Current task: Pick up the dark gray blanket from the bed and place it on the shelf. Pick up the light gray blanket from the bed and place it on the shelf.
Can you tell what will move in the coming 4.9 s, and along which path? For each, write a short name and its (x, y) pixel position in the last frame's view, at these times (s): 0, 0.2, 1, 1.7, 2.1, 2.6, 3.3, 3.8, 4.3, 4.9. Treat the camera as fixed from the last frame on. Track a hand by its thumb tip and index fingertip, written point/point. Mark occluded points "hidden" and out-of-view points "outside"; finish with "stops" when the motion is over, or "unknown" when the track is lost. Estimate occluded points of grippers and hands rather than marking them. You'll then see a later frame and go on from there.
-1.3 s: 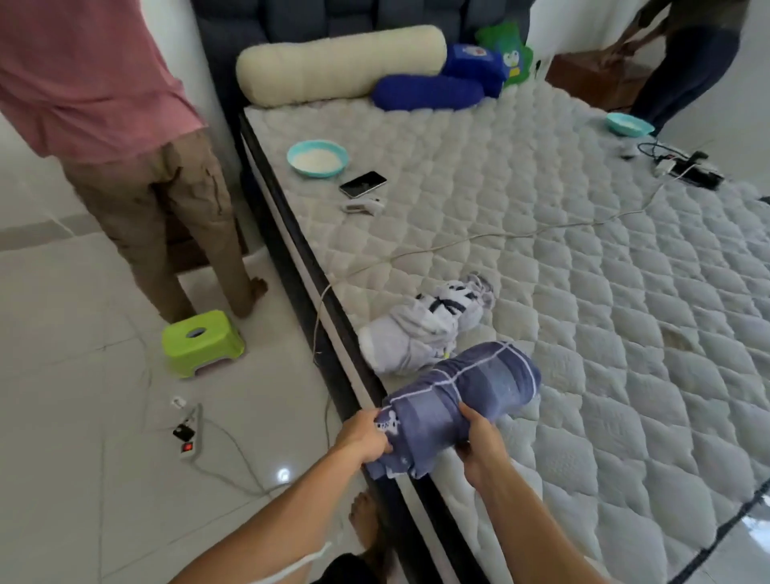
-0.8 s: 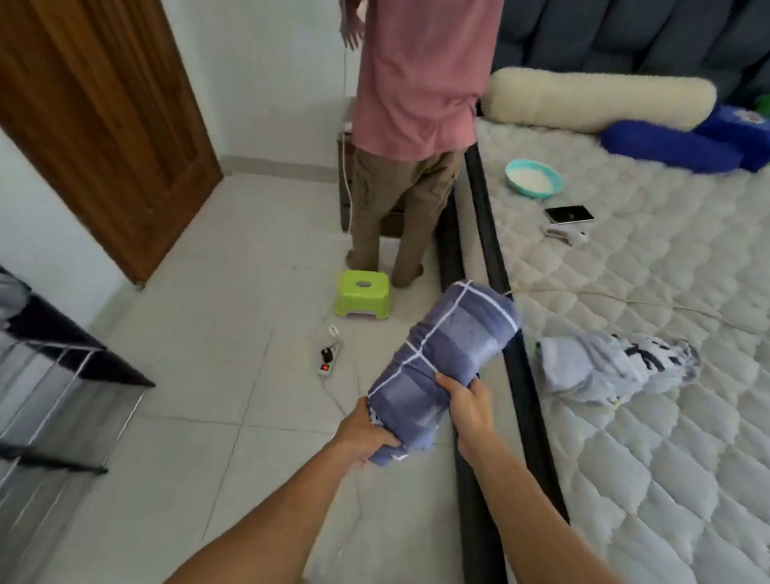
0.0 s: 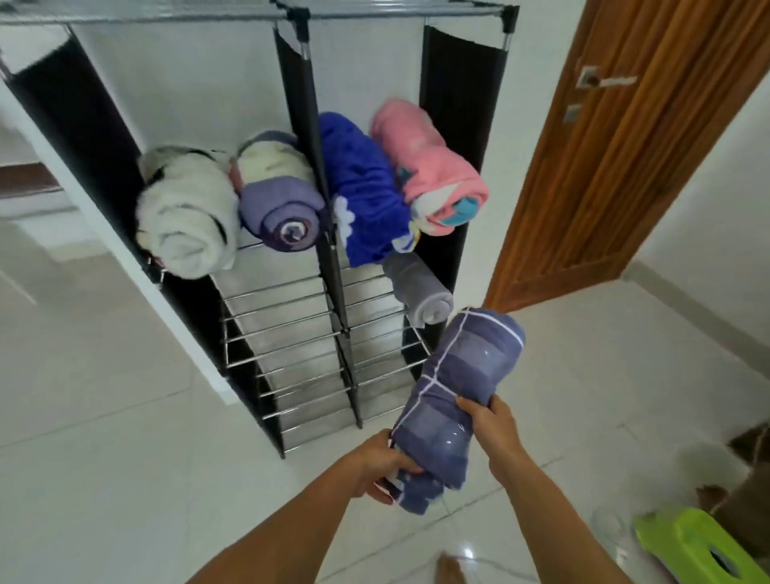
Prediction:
dark blue-gray rolled blanket with white lines: (455, 403) (425, 361) (375, 305) (375, 295) stops
light gray rolled blanket with black pattern: hidden hidden hidden hidden hidden hidden hidden hidden outside (706, 527)
left hand: (427, 468)/(421, 451) (424, 420)/(421, 412) (390, 328)/(375, 306) (393, 330)/(375, 309) (429, 339)/(423, 333) (708, 505)/(704, 495) outside unknown
right hand: (455, 400)/(460, 391) (426, 350)/(431, 345) (379, 275)/(382, 281) (404, 299)/(402, 301) (485, 340)/(481, 337) outside unknown

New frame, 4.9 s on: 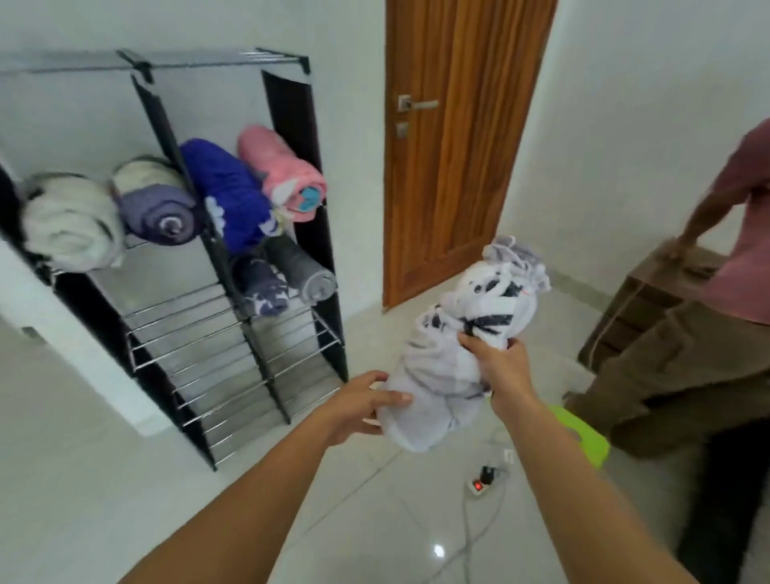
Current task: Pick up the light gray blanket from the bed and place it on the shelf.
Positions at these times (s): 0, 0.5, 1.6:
light gray rolled blanket with black pattern: (463, 346) (234, 356) (211, 315)
left hand: (414, 397)/(401, 383) (214, 378)/(208, 386) (197, 321)/(184, 311)
right hand: (458, 336)/(480, 332) (207, 328)/(229, 320) (199, 292)/(209, 291)

